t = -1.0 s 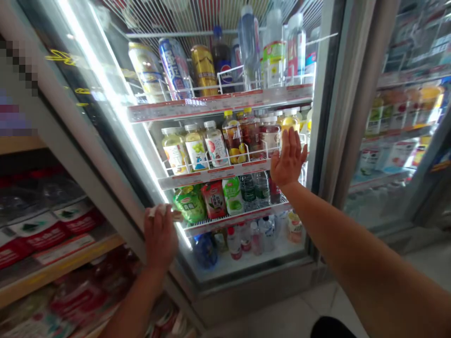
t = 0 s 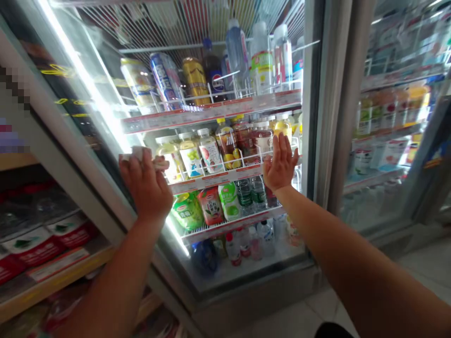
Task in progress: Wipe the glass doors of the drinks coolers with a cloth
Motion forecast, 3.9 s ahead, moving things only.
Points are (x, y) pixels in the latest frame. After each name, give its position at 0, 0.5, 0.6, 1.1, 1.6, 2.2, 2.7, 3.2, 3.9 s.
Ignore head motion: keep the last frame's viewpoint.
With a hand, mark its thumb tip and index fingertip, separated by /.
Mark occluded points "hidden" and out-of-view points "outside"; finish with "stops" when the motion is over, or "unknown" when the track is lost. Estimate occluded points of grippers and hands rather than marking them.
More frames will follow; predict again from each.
crumpled off-white cloth: (145, 158) (149, 137) (162, 143) (200, 140) (242, 157) (206, 159) (163, 167) (169, 209) (192, 226)
left hand: (161, 174)/(147, 153) (168, 154)/(157, 131) (179, 160)/(170, 137) (204, 156)/(206, 135) (239, 168)/(252, 155) (210, 176)/(219, 159) (175, 184)/(174, 164) (172, 220)/(176, 202) (195, 237)/(197, 220)

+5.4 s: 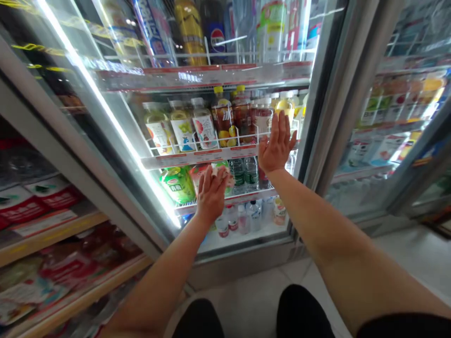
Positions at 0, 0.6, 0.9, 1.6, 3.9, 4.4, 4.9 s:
crumpled off-white cloth: (217, 174) (206, 154) (231, 187) hidden (208, 297) (210, 297) (201, 277)
left hand: (220, 189)/(231, 174) (213, 175)/(221, 158) (227, 201)/(242, 189) (230, 205)/(235, 191) (214, 309)/(211, 306) (217, 304)/(214, 300) (199, 284)/(203, 275)
right hand: (265, 139)/(273, 117) (264, 139)/(272, 117) (266, 138)/(274, 115) (229, 204)/(229, 194) unknown

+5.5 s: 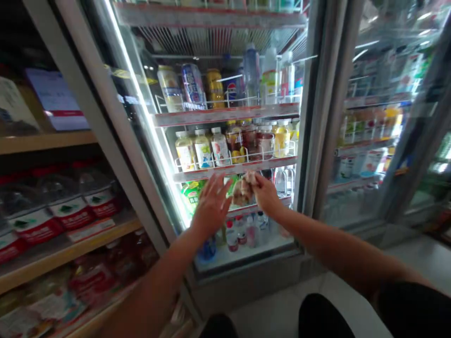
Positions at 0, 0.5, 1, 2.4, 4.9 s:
crumpled off-white cloth: (244, 188) (248, 151) (252, 131) (254, 161) outside
left hand: (229, 195)/(231, 179) (205, 162)/(199, 142) (205, 161)/(199, 143) (203, 166)/(197, 144) outside
right hand: (251, 178)/(244, 170) (250, 164)/(238, 153) (250, 145)/(249, 124) (256, 173)/(251, 159) outside

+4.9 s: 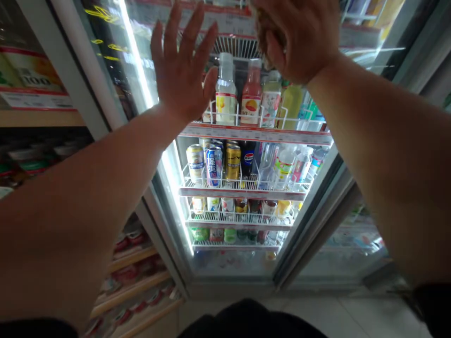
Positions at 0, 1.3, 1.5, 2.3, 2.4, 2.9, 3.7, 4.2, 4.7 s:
crumpled off-white cloth: (265, 34) (257, 23) (256, 22) (283, 26) (315, 14) (288, 11) (257, 55) (321, 31) (235, 72)
left hand: (213, 74)/(211, 26) (176, 20)/outside (182, 20)/outside (174, 29)/outside (171, 32)/outside (175, 34)/outside (176, 26)/outside (181, 20)/outside (181, 34)/outside

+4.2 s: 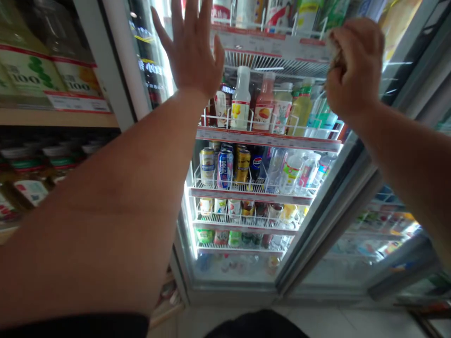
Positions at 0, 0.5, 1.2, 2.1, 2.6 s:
crumpled off-white cloth: (336, 52) (258, 83) (288, 84) (323, 72) (267, 88)
left hand: (215, 39)/outside (212, 49)/outside (214, 42)/outside (215, 48)/outside (215, 57)/outside
right hand: (329, 75)/(325, 40) (265, 89)/(249, 63) (294, 93)/(283, 65) (323, 84)/(323, 55) (275, 101)/(259, 82)

